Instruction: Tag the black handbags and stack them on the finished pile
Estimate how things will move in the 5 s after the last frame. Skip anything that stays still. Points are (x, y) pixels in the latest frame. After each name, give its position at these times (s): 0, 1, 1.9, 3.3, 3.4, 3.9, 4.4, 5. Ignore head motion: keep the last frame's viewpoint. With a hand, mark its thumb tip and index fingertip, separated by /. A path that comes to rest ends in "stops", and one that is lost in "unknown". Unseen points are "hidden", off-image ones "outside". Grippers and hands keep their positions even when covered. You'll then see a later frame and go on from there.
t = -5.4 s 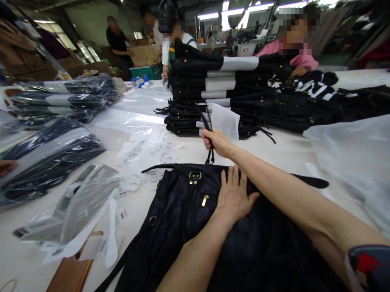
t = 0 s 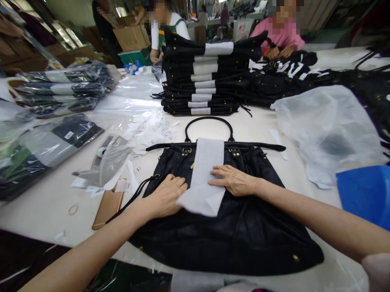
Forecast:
black leather handbag: (219, 203) (229, 208) (216, 202) (214, 197) (214, 197) (218, 190) stops
white tissue paper strip: (205, 177) (203, 167) (210, 191) (206, 176) stops
left hand: (188, 202)/(185, 199) (214, 128)/(212, 117) (206, 234)/(207, 206) (193, 211)/(191, 195) (194, 215)/(193, 198) (193, 213)/(192, 196) (167, 200)/(164, 197) (174, 201)/(169, 203)
right hand: (223, 185)/(210, 183) (221, 175)/(215, 168) (260, 206)/(250, 184) (250, 236)/(257, 208) (236, 228)/(246, 209) (235, 213)/(239, 206) (237, 212)/(241, 210) (275, 235)/(269, 212)

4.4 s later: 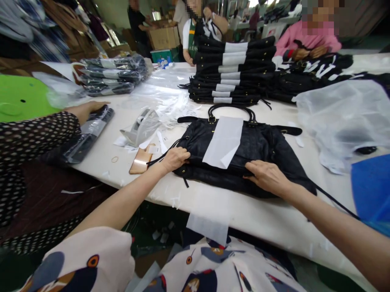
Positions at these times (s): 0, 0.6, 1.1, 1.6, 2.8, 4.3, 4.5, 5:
left hand: (188, 159)/(185, 157) (193, 161)/(188, 162) (189, 159)/(198, 156) (192, 164)/(205, 160) unknown
right hand: (246, 174)/(250, 172) (278, 190)/(275, 175) (280, 178)/(262, 164) (263, 181)/(248, 172) (241, 183)/(225, 174) (226, 172)/(221, 166) (226, 170)/(223, 168) (243, 174)/(233, 167)

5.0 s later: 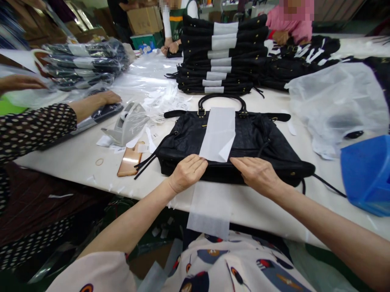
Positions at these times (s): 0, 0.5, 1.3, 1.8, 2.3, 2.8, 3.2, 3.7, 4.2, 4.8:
black leather handbag: (225, 148) (225, 148) (224, 148) (219, 152) (222, 150) (225, 149) (218, 149) (225, 150) (229, 151) (229, 150)
left hand: (204, 169)/(209, 166) (207, 176)/(218, 169) (211, 171)/(217, 165) (212, 173)/(216, 170) (212, 175)/(218, 172) (215, 176)/(224, 167) (215, 176)/(223, 167) (215, 178)/(221, 169) (187, 158)/(182, 142) (195, 170)/(192, 152)
right hand: (240, 169)/(230, 162) (247, 178)/(234, 170) (257, 179)/(247, 166) (268, 182)/(256, 169) (325, 176)/(331, 166) (248, 159)/(254, 140) (275, 154)/(284, 137) (237, 160)/(239, 143) (224, 168)/(224, 154) (224, 168)/(225, 154)

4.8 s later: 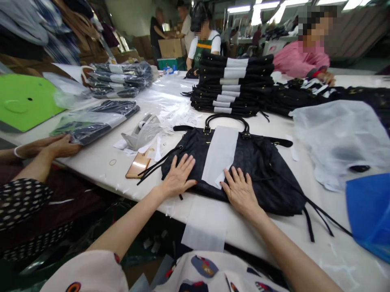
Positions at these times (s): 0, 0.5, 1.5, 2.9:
left hand: (196, 182)/(196, 164) (203, 194)/(212, 184) (215, 188)/(217, 183) (224, 189)/(230, 178)
right hand: (223, 183)/(225, 170) (227, 181)/(217, 176) (222, 236)/(207, 221) (217, 136)/(223, 128)

